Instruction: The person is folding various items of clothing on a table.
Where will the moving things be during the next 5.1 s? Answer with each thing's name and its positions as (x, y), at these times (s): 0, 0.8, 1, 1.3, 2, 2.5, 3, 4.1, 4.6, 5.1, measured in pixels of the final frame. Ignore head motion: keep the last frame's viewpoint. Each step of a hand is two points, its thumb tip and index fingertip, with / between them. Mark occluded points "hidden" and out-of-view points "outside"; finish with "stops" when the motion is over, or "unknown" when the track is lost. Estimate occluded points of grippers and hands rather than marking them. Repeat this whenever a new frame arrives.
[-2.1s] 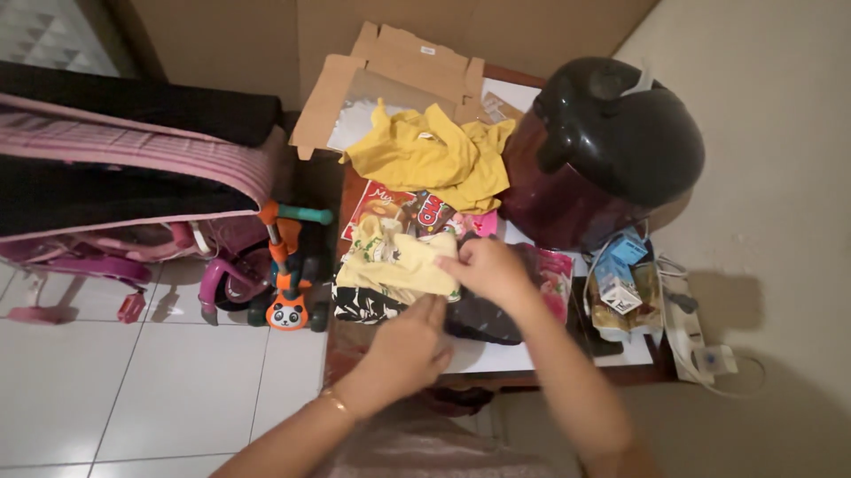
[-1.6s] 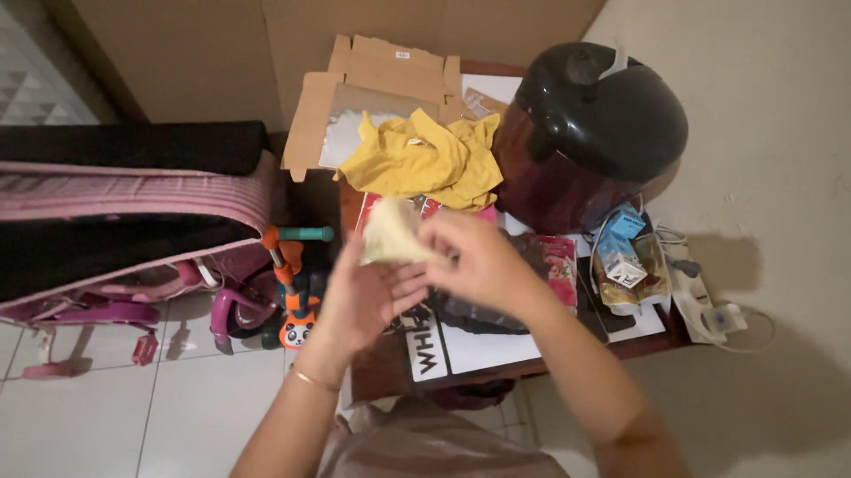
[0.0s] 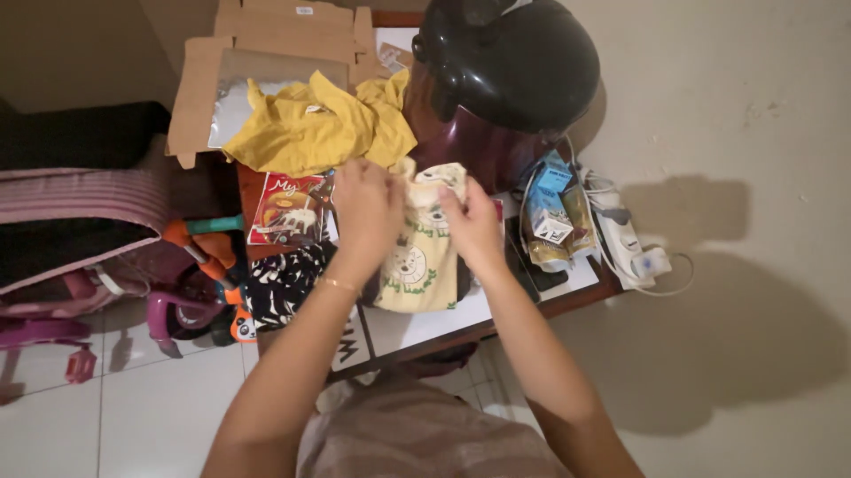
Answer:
cream printed garment: (423, 246) (405, 253) (407, 277) (388, 277) stops
yellow button shirt: (326, 126) (326, 126) (326, 126) (319, 137) (201, 225) outside outside outside outside outside
left hand: (400, 185)/(389, 183) (433, 289)/(385, 222) (392, 279)/(359, 239) (284, 265)/(275, 238) outside outside unknown
right hand: (445, 193)/(446, 181) (415, 232)/(411, 202) (376, 191)/(383, 150) (334, 117)/(340, 92) (310, 423)/(297, 414) outside/(33, 334) outside unknown

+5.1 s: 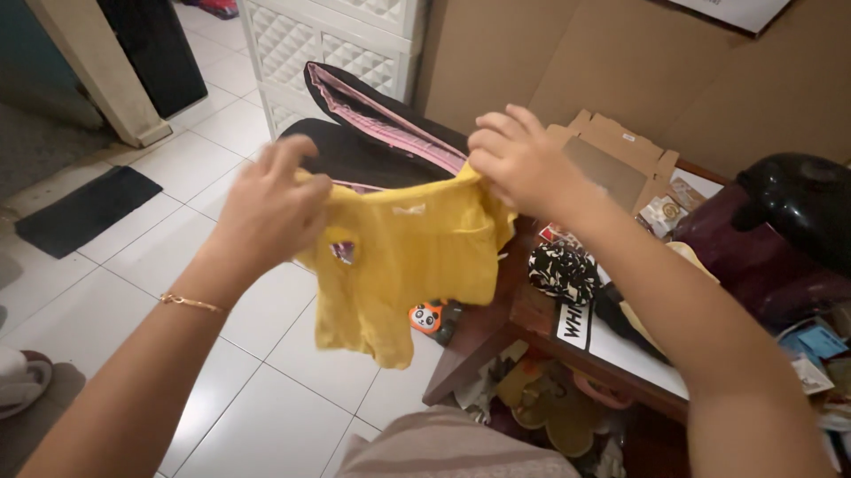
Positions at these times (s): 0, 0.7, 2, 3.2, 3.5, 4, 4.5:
yellow button shirt: (403, 259) (463, 182) outside (677, 253) (683, 263) (685, 260) (687, 268)
left hand: (324, 213)/(323, 198) (388, 125)/(395, 118) (805, 258)/outside (627, 227)/(627, 231) (629, 215)/(621, 226) (621, 217)/(619, 225) (615, 227)/(609, 233)
right hand: (488, 177)/(473, 160) (632, 107)/(609, 88) unknown

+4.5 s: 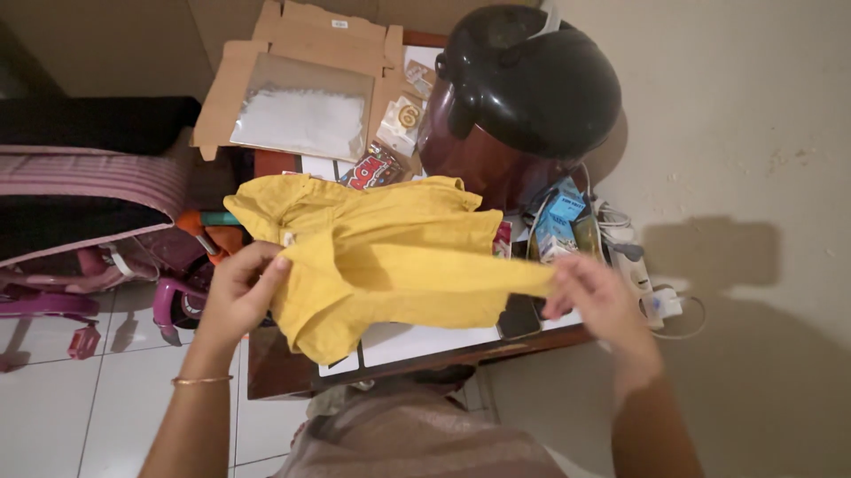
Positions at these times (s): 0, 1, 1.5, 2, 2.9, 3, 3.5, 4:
yellow button shirt: (386, 259) (384, 246) (385, 266) (368, 286) (369, 292) (363, 285) (360, 259) (356, 246)
left hand: (282, 258)/(287, 261) (341, 305)/(304, 275) (280, 345)/(288, 305) (265, 379)/(283, 345) (281, 408)/(297, 357) (284, 399)/(288, 352) (313, 200)/(318, 177) (303, 185)/(298, 174)
right hand: (556, 272)/(548, 264) (485, 277)/(481, 278) (517, 297)/(510, 295) (480, 359)/(478, 351) (489, 374)/(485, 372) (497, 360)/(493, 352) (368, 193)/(365, 183) (392, 180)/(370, 159)

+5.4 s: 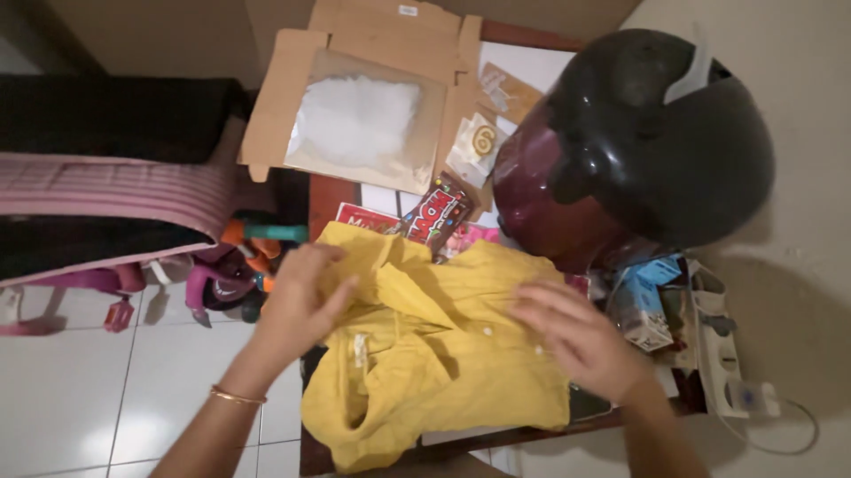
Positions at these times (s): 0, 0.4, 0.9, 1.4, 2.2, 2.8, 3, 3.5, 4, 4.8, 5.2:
yellow button shirt: (432, 345) (410, 362) (388, 380) (393, 368) (407, 404) (412, 406) (394, 421) (419, 376) (427, 401) (447, 340) (444, 338)
left hand: (347, 278)/(336, 257) (276, 312)/(274, 332) (301, 323)/(276, 319) (307, 297)/(324, 277) (329, 442)/(332, 416) (310, 413)/(297, 390) outside/(299, 471) outside outside (344, 321)/(327, 321) (342, 263)/(330, 254)
right hand: (541, 330)/(515, 309) (413, 320)/(403, 271) (325, 296)/(319, 281) (336, 338)/(329, 316) (356, 419)/(350, 391) (354, 397)/(362, 357) (446, 400)/(458, 382) (406, 454)/(411, 437) (500, 476)/(507, 449) (558, 363)/(558, 380) (579, 334)/(586, 322)

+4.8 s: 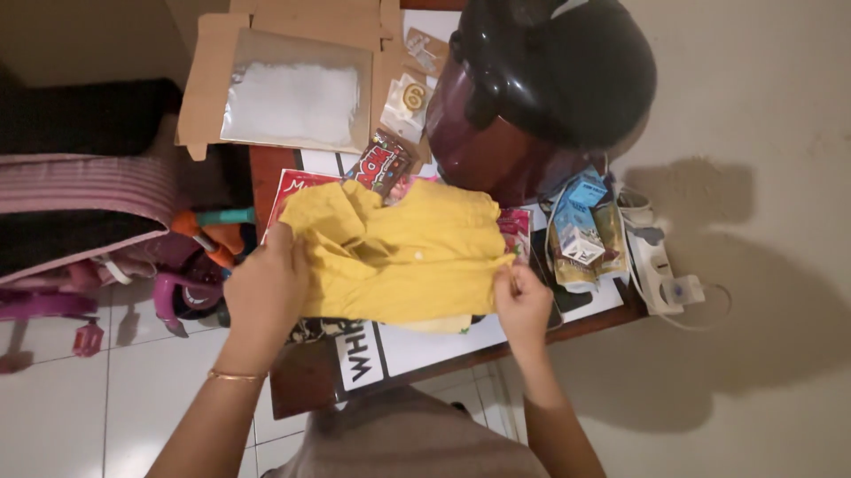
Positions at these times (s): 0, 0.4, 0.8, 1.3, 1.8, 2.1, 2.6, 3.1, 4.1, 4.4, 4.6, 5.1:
yellow button shirt: (399, 255) (394, 250) (398, 252) (391, 240) (389, 250) (391, 268) (389, 277) (383, 292) (392, 293) (378, 332) (406, 343) (472, 272)
left hand: (302, 242)/(287, 245) (295, 198)/(285, 196) (322, 201)/(305, 210) (314, 180)/(326, 181) (290, 243)/(302, 221) (293, 310)/(308, 283) (298, 330)/(305, 303) (296, 347)/(308, 322) (192, 334)/(201, 313) (259, 242)/(324, 239) (399, 190)/(458, 247) (453, 257)/(447, 244)
right hand: (505, 267)/(507, 283) (510, 229)/(514, 217) (449, 185)/(438, 165) (432, 181)/(421, 163) (463, 207)/(454, 192) (485, 266)/(467, 247) (510, 275)/(498, 249) (477, 231)/(480, 233) (343, 334)/(319, 297) (368, 365)/(375, 322) (463, 345)/(445, 294) (503, 285)/(474, 278)

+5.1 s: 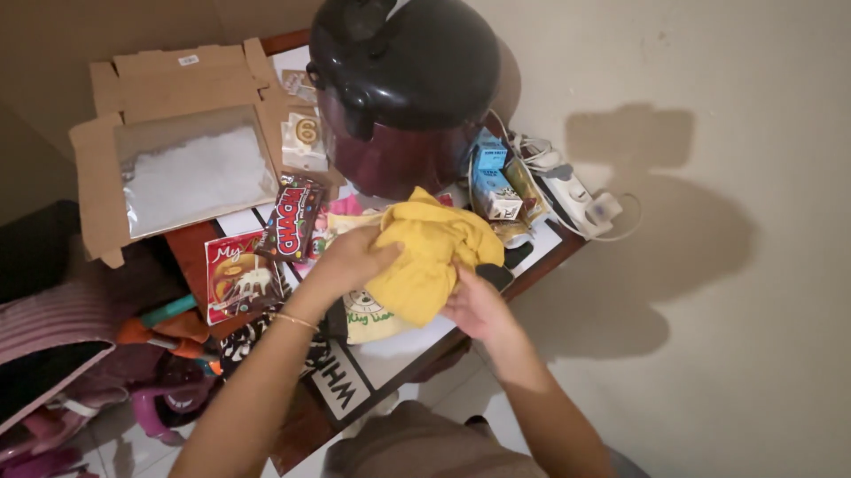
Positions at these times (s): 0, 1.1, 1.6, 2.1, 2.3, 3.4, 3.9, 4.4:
cream printed garment: (372, 313) (372, 313) (372, 313) (372, 313) (372, 313) (372, 313) (350, 294) (325, 273)
yellow button shirt: (428, 255) (429, 251) (442, 252) (453, 249) (451, 248) (410, 246) (381, 246) (349, 213)
dark folded garment: hidden hidden hidden hidden hidden hidden (353, 312) (337, 280)
left hand: (400, 248)/(394, 239) (407, 238)/(399, 185) (427, 219)/(428, 214) (422, 246)/(401, 220) (420, 246)/(399, 224) (389, 276)/(374, 277) (347, 277)/(319, 277) (314, 298)/(366, 303)
right hand: (462, 256)/(437, 260) (472, 231)/(476, 213) (473, 234)/(479, 221) (442, 294)/(450, 252) (438, 312)/(449, 261) (432, 246)/(431, 217) (383, 331)/(366, 274) (369, 275)/(345, 230)

